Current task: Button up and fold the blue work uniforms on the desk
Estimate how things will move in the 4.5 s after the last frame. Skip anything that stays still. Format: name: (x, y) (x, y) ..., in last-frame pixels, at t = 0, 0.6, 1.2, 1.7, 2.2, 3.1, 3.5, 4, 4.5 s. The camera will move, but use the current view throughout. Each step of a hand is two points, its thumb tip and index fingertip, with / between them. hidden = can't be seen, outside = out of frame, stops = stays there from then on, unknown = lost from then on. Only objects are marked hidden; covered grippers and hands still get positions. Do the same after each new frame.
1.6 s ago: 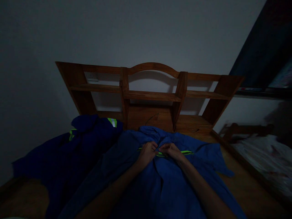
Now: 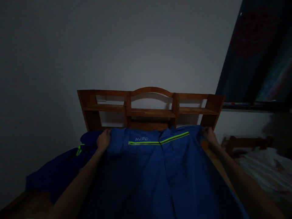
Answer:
blue work shirt with neon chest stripe: (163, 179) (163, 196) (157, 203) (156, 217) (157, 207) (159, 203) (157, 205) (159, 207) (157, 202)
left hand: (110, 130)/(110, 131) (120, 159)/(121, 157) (113, 143)/(114, 138) (182, 155)/(183, 154) (149, 187)/(152, 185) (155, 188)/(159, 178) (153, 186)/(156, 183) (156, 183)/(158, 182) (154, 188)/(156, 185)

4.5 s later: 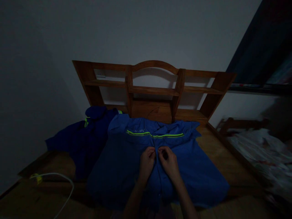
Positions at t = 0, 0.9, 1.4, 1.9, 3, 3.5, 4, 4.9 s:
blue work shirt with neon chest stripe: (157, 161) (157, 161) (157, 161) (157, 161) (157, 162) (157, 165) (156, 163) (159, 149)
left hand: (155, 152)/(157, 150) (156, 152)/(154, 152) (156, 149)/(154, 147) (157, 150)/(155, 147) (156, 151)/(155, 149) (153, 149)/(152, 145) (126, 137)/(122, 134) (134, 124)/(128, 117)
right hand: (161, 152)/(159, 151) (160, 153)/(159, 152) (161, 152)/(159, 151) (162, 152)/(159, 147) (204, 153)/(204, 152) (215, 162)/(217, 161) unknown

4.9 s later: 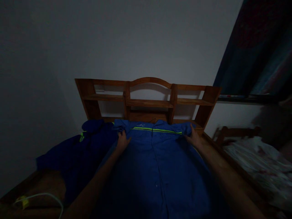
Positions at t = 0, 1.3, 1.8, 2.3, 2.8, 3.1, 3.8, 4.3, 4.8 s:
blue work shirt with neon chest stripe: (156, 162) (158, 168) (155, 164) stops
left hand: (131, 136)/(125, 129) (156, 162)/(156, 160) (157, 158)/(157, 157) (156, 159)/(156, 157) (157, 155)/(154, 154) (156, 156)/(154, 153) (157, 155)/(155, 151) (159, 159)/(156, 151) (157, 159)/(159, 154)

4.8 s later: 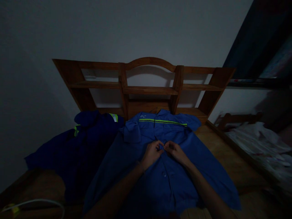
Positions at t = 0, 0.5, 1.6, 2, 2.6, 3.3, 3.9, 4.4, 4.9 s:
blue work shirt with neon chest stripe: (162, 157) (160, 159) (161, 163) (161, 163) (160, 165) (160, 164) stops
left hand: (162, 151)/(164, 146) (161, 147)/(163, 146) (164, 180)/(165, 180) (164, 179)/(165, 179) (162, 178)/(162, 177) (166, 179)/(169, 176) (166, 178)/(169, 176) (167, 176)/(165, 174) (166, 177)/(164, 174)
right hand: (165, 147)/(165, 148) (178, 169)/(174, 168) (174, 189)/(171, 179) (181, 198)/(172, 180) (182, 190)/(174, 179) (175, 185)/(171, 183) (175, 182)/(172, 180) stops

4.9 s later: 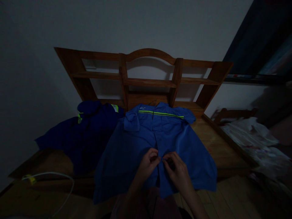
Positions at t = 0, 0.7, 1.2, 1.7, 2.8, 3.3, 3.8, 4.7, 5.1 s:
left hand: (160, 158)/(159, 155) (161, 158)/(158, 153) (163, 160)/(160, 153) (161, 159)/(163, 154) (163, 198)/(166, 196) unknown
right hand: (167, 161)/(164, 160) (166, 159)/(163, 155) (167, 158)/(162, 156) (167, 155)/(166, 159) (185, 188)/(182, 179) (187, 187)/(191, 184) (176, 197)/(173, 197) (173, 184)/(175, 185) (173, 183)/(174, 183)

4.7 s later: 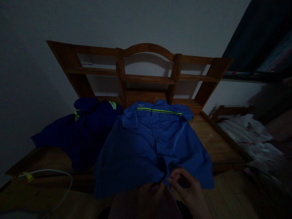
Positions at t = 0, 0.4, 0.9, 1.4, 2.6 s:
left hand: (163, 185)/(165, 191) (165, 178)/(169, 183) (165, 174)/(165, 187) (163, 174)/(165, 182) (167, 178)/(164, 184)
right hand: (170, 178)/(172, 179) (171, 177)/(171, 177) (171, 181)/(168, 177) (172, 177)/(170, 175) (174, 173)/(174, 179)

